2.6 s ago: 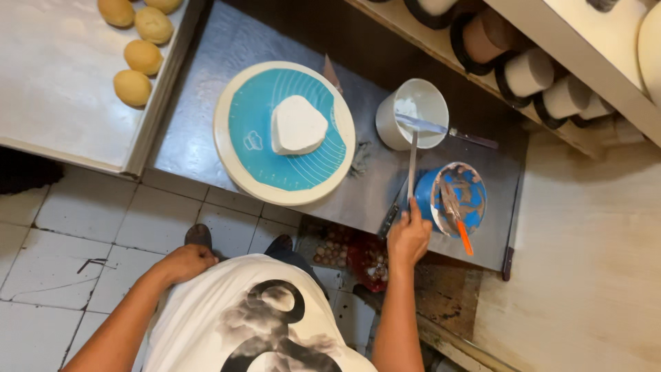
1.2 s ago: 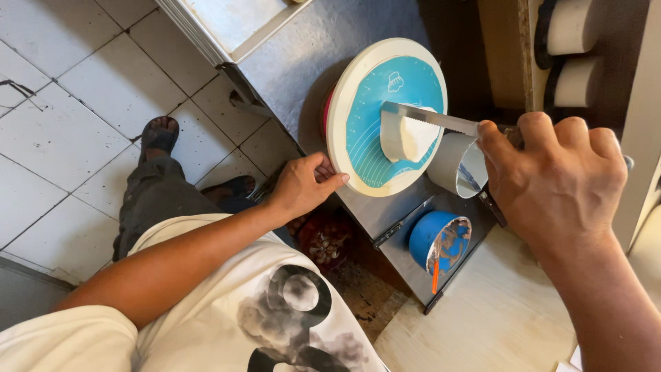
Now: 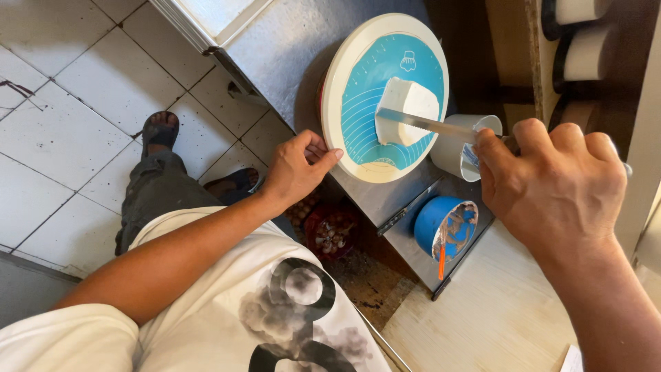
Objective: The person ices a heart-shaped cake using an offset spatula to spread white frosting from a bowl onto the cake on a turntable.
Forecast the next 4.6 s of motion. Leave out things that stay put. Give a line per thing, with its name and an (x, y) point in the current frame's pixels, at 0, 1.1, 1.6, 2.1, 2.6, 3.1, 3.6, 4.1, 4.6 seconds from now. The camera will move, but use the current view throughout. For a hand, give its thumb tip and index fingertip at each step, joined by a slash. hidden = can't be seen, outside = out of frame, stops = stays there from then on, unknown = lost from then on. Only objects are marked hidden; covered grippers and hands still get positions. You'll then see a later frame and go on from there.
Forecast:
long serrated knife with black handle: (480, 136) (473, 130) (472, 133) (470, 137) (474, 134) (475, 139) (479, 157) (504, 205) (467, 194)
left hand: (339, 152)/(326, 155) (340, 150)/(322, 154) (344, 164)/(327, 166) (339, 148)/(320, 155) (339, 145)/(322, 150) (335, 139)/(320, 146) (335, 135)/(321, 141) (273, 182)/(259, 176) (270, 209)/(255, 198)
right hand: (491, 123)/(498, 149) (493, 118)/(485, 131) (494, 121)/(493, 141) (482, 127)/(496, 154) (494, 119)/(492, 139) (492, 126)/(494, 145) (513, 151)/(498, 169) (513, 235)/(512, 232) (449, 222)/(457, 211)

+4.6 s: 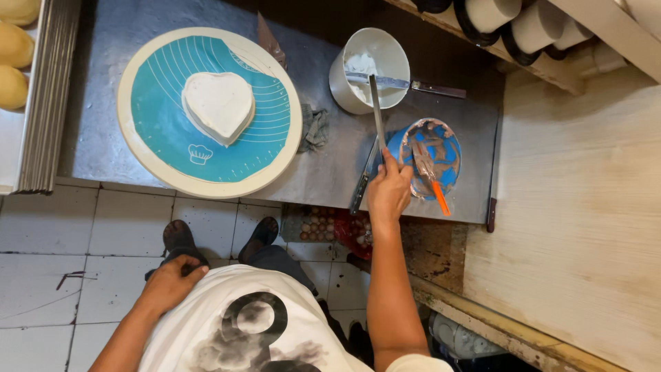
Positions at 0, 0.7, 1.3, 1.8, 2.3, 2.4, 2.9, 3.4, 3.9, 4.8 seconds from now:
white cake turntable with blue mat: (210, 113) (210, 113) (212, 115) (205, 118) (209, 120) (211, 117) (213, 117) (212, 116) (209, 117) (198, 121)
white frosted heart-shaped cake: (218, 106) (218, 106) (221, 109) (217, 114) (218, 111) (220, 109) (224, 107) (223, 108) (220, 109) (204, 113)
long serrated knife with black handle: (380, 129) (378, 160) (391, 143) (366, 107) (226, 119) (177, 133) (148, 148) (160, 138) (158, 128) (152, 107)
left hand: (206, 267)/(199, 265) (242, 220)/(237, 209) (175, 181)/(177, 184) (172, 187)/(177, 198) (111, 143)/(126, 143) (115, 135)/(125, 137) (115, 127)/(125, 129) (114, 127)/(124, 130) (115, 134)/(124, 135) (130, 167)/(133, 171)
right hand: (383, 167)/(385, 151) (385, 192)/(379, 184) (391, 191)/(396, 180) (379, 164)/(384, 150) (259, 104)/(232, 94) (197, 116)/(179, 125) (161, 132)/(142, 141) (168, 121)/(158, 130) (161, 108)/(157, 120) (151, 84)/(144, 98)

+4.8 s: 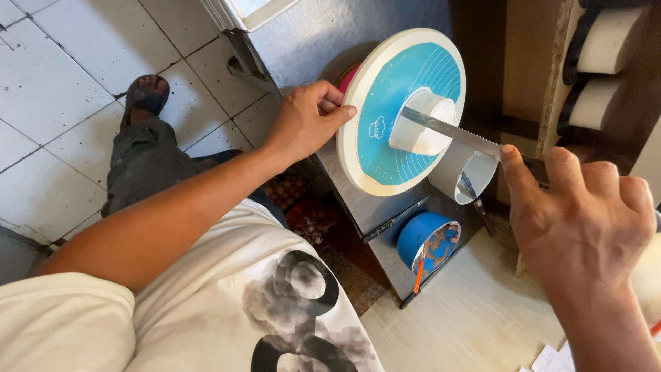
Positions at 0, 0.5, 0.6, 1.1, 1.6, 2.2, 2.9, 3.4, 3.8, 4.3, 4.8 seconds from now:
white cake turntable with blue mat: (401, 112) (399, 111) (399, 111) (399, 112) (398, 112) (397, 112) (397, 111) (399, 110) (399, 110) (398, 110) (416, 115)
white frosted heart-shaped cake: (424, 122) (423, 122) (423, 122) (421, 123) (418, 120) (415, 123) (415, 124) (418, 128) (418, 130) (417, 127) (435, 136)
long serrated knife with black handle: (496, 151) (496, 144) (496, 143) (490, 147) (485, 159) (484, 160) (486, 151) (482, 155) (480, 161) (485, 161) (578, 160)
left hand: (354, 110)/(345, 111) (346, 139)/(331, 140) (346, 151)/(332, 150) (352, 151)/(328, 155) (350, 170)/(333, 172) (361, 95)/(346, 97) (354, 101)/(343, 106) (347, 152)/(331, 154) (353, 159)/(330, 157) (351, 146)/(329, 147) (341, 157)/(340, 151)
right hand: (524, 147)/(510, 149) (528, 142)/(509, 143) (529, 144)/(509, 144) (518, 141)/(505, 153) (512, 151)/(498, 162) (508, 151)/(504, 171) (525, 154)/(498, 153) (510, 153)/(495, 153) (499, 156)/(497, 165) (503, 155)/(501, 166) (578, 221)/(595, 200)

